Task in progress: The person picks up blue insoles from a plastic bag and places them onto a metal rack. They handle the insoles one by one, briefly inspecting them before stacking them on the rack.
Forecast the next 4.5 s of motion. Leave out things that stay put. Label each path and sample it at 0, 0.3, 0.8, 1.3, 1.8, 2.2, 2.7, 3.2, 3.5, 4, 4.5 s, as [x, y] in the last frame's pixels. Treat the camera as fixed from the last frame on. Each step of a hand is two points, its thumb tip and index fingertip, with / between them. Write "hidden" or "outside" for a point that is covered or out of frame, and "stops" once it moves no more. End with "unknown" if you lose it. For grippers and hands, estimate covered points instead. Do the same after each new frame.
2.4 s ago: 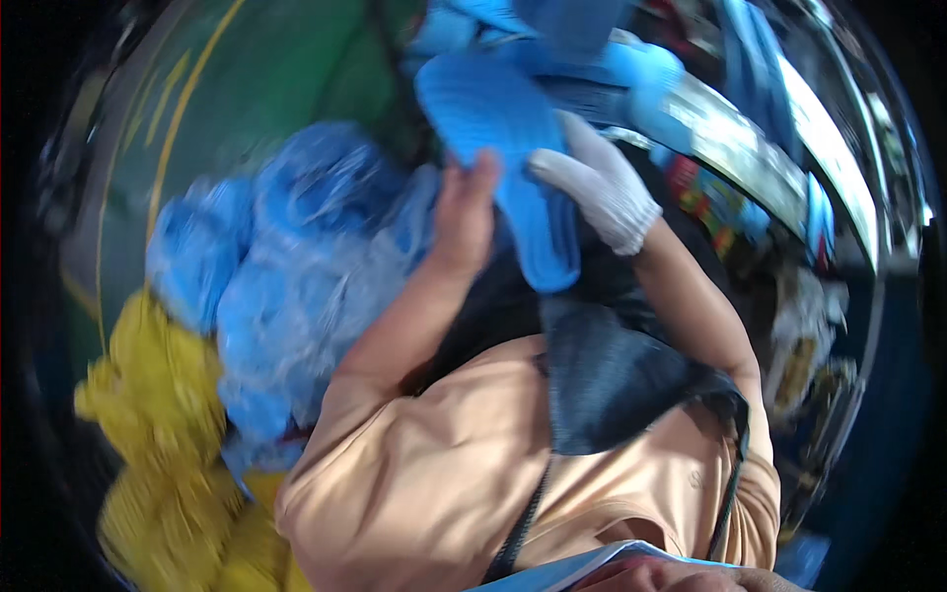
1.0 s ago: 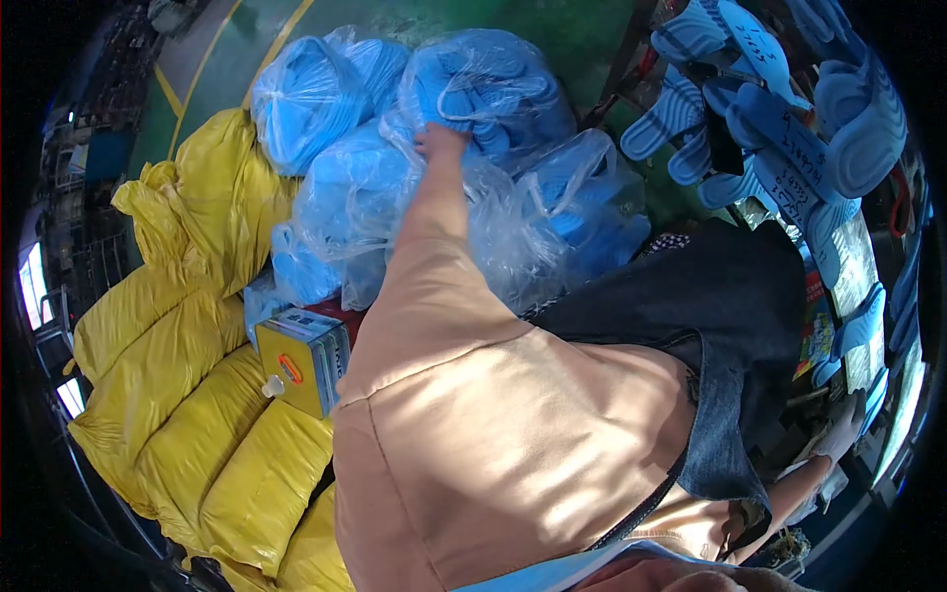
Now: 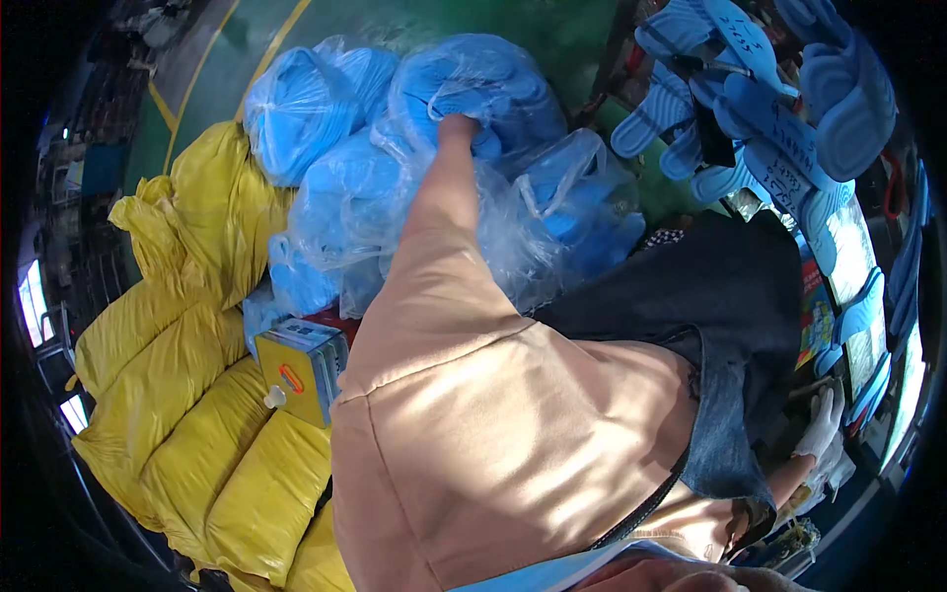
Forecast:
blue insole: hidden hidden hidden hidden hidden hidden hidden hidden [439, 92] [739, 303] [801, 350]
left hand: [478, 121]/[467, 127] [475, 115]/[465, 118] [469, 98]/[460, 100] [450, 98]/[446, 103] [429, 100]/[432, 100] [451, 119]/[449, 120] [469, 123]/[465, 128] [465, 111]/[463, 116] [427, 85]/[435, 82] [635, 267]/[675, 222] [701, 320]/[739, 262]
right hand: [832, 393]/[836, 382] [829, 397]/[833, 385] [820, 397]/[827, 384] [810, 411]/[817, 398] [812, 401]/[817, 386] [809, 407]/[813, 393] [810, 408]/[814, 394] [809, 409]/[813, 394] [816, 400]/[821, 383] [758, 317]/[712, 290] [820, 379]/[814, 354]

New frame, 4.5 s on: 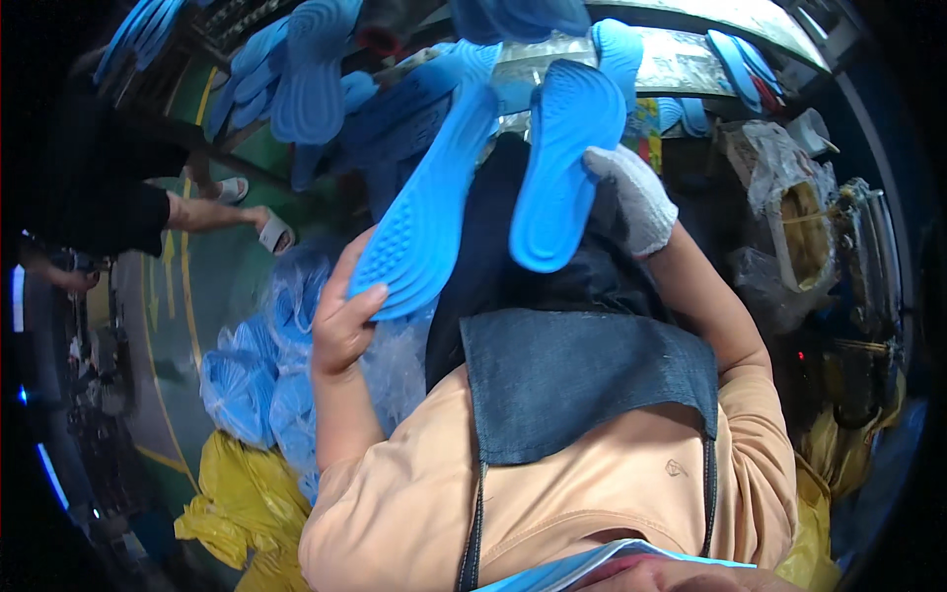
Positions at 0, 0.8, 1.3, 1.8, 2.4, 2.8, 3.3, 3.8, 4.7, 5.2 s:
blue insole: [562, 163] [612, 68] [672, 70] [601, 76] stops
blue insole: [426, 207] [433, 231] [411, 227] [432, 214] [658, 42] [613, 64] stops
left hand: [377, 291]/[384, 231] [381, 287]/[394, 238] [379, 273]/[393, 220] [418, 189]/[434, 152] [341, 297]/[345, 296] [349, 325]/[346, 321] [351, 337]/[349, 330] [335, 345]/[330, 332] [340, 335]/[339, 326] [336, 338]/[337, 330]
right hand: [588, 149]/[568, 150] [613, 71]/[642, 76] [674, 82]/[688, 73] [526, 204]/[500, 157] [618, 54]/[624, 34] [630, 98]/[626, 80] [667, 119]/[664, 103] [657, 120]/[654, 105] [665, 135]/[657, 118] [663, 138]/[657, 122]

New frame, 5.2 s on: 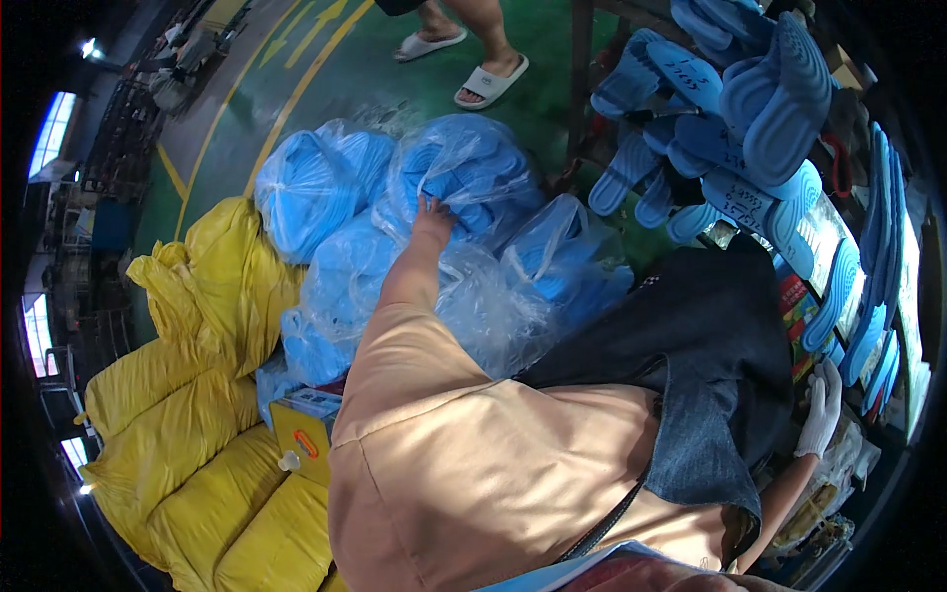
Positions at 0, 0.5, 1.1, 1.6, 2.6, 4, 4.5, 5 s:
stack of blue insoles: hidden hidden hidden hidden hidden [437, 237] [690, 331] [821, 382]
left hand: [447, 225]/[452, 218] [431, 224]/[434, 221] [413, 230]/[426, 219] [430, 229]/[441, 218] [443, 225]/[449, 215] [335, 225]/[366, 186] [617, 224]/[707, 209] [844, 329]/[851, 332]
right hand: [821, 380]/[827, 362] [820, 381]/[826, 362] [822, 382]/[827, 364] [819, 386]/[824, 368] [816, 381]/[821, 361] [802, 323]/[801, 289] [814, 394]/[812, 351] [787, 416]/[841, 381]

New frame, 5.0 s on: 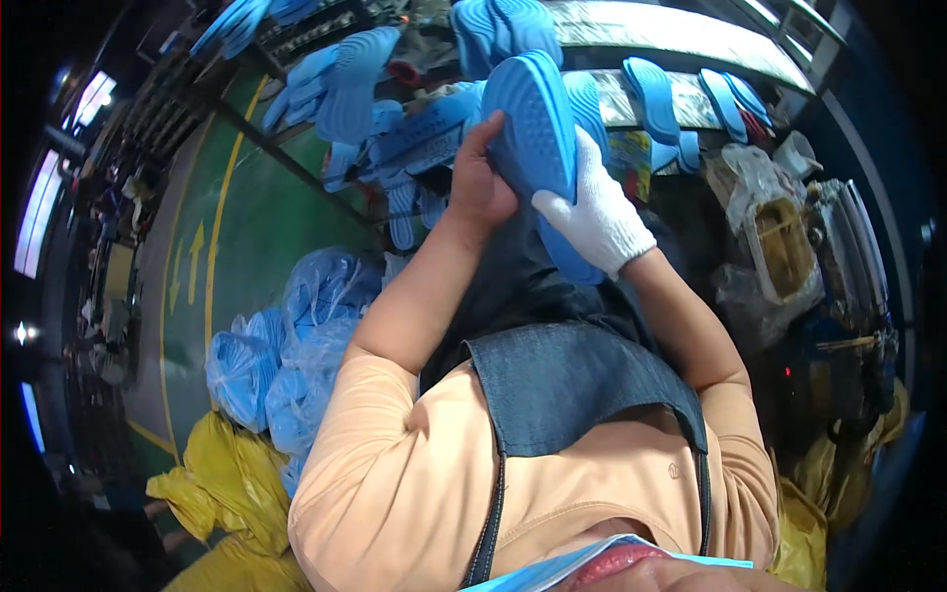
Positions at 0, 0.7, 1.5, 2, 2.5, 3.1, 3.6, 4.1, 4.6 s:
stack of blue insoles: [542, 155] [583, 144] [583, 115] [583, 115] [583, 115] [597, 124] [597, 125] [592, 123] [590, 115]
left hand: [491, 116]/[525, 108] [565, 106]/[581, 113] [678, 239]/[683, 252] [706, 257]/[702, 273] [628, 131]/[623, 147] [580, 123]/[579, 113] [587, 122]/[586, 111] [585, 121]/[592, 111] [508, 169]/[514, 156]
right hand: [543, 203]/[583, 135] [638, 182]/[642, 165] [626, 183]/[625, 139] [611, 144]/[614, 114] [648, 127]/[671, 95] [589, 133]/[610, 92] [588, 116]/[609, 91] [645, 99]/[645, 86] [583, 178]/[585, 136]

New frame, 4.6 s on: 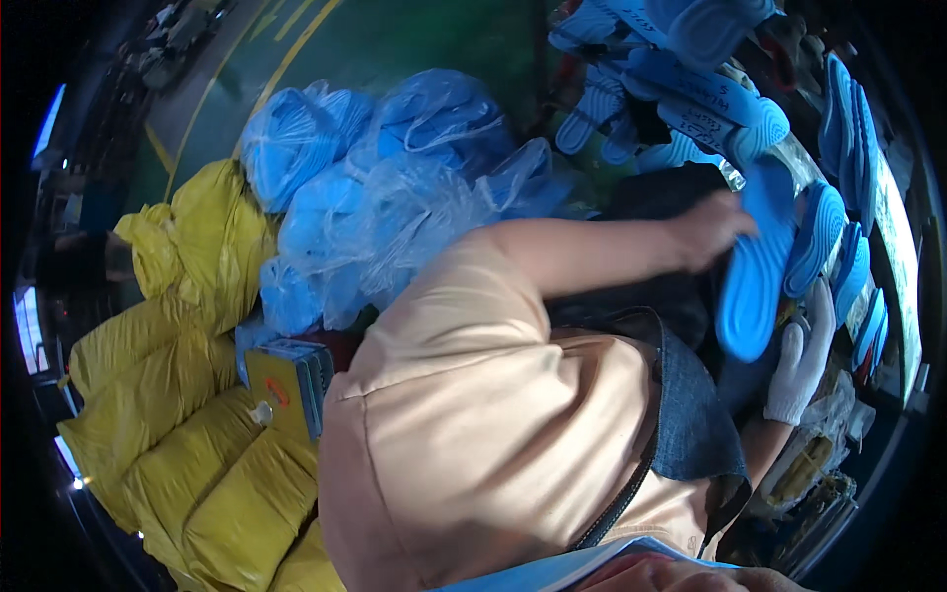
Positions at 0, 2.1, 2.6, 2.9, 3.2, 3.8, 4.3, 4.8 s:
blue insole: [756, 259] [772, 508] [779, 537] [789, 545] [840, 534] hidden [906, 363] [913, 356]
blue insole: [849, 272] [849, 272] [849, 272] [847, 279] [845, 276] [831, 309] [827, 306] [823, 307]
left hand: [753, 229]/[764, 221] [789, 523]/[797, 528] [825, 396]/[835, 391] [840, 307]/[855, 281] [840, 318]/[852, 279] [831, 325]/[848, 287] [831, 323]/[844, 286] [831, 314]/[848, 286]

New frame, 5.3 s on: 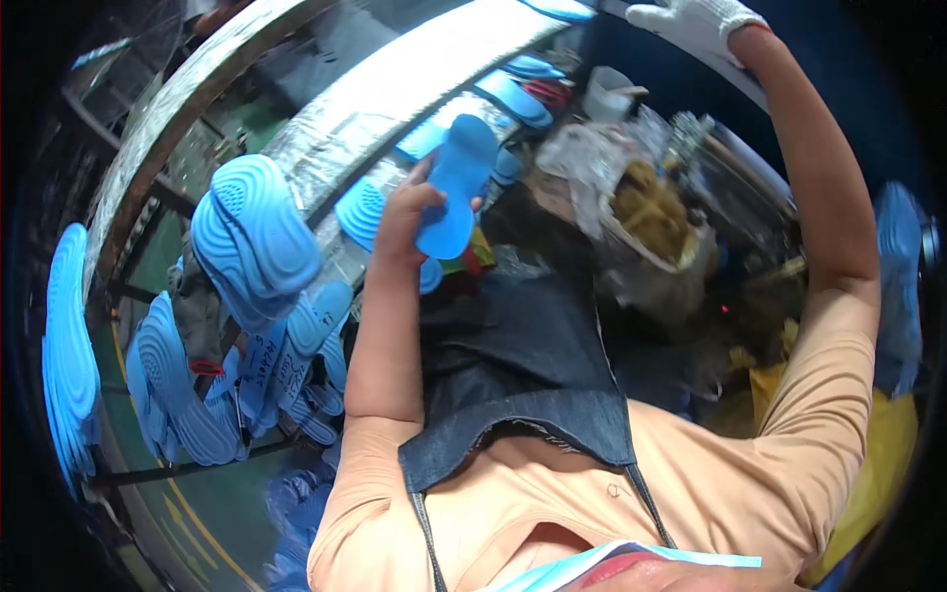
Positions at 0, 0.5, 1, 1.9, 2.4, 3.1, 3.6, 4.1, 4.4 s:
blue insole: [456, 185] [686, 286] [720, 205] [546, 21] [488, 22] [525, 20] stops
blue insole: hidden hidden hidden [405, 233] [411, 247] [380, 229] [699, 261] [737, 192] [749, 192]
left hand: [441, 195]/[446, 149] [687, 328]/[709, 243] [561, 232]/[545, 206] [413, 231]/[365, 203] [412, 229]/[371, 206] [375, 221]/[366, 198] [702, 236]/[719, 239] [482, 180]/[460, 167] [486, 164]/[441, 149]
right hand: [631, 14]/outside [804, 143]/[799, 103] [741, 137]/[736, 138] outside [478, 36]/[497, 19] [683, 40]/[676, 13] [786, 133]/[781, 101] [751, 142]/[734, 144] [753, 148]/[746, 144]

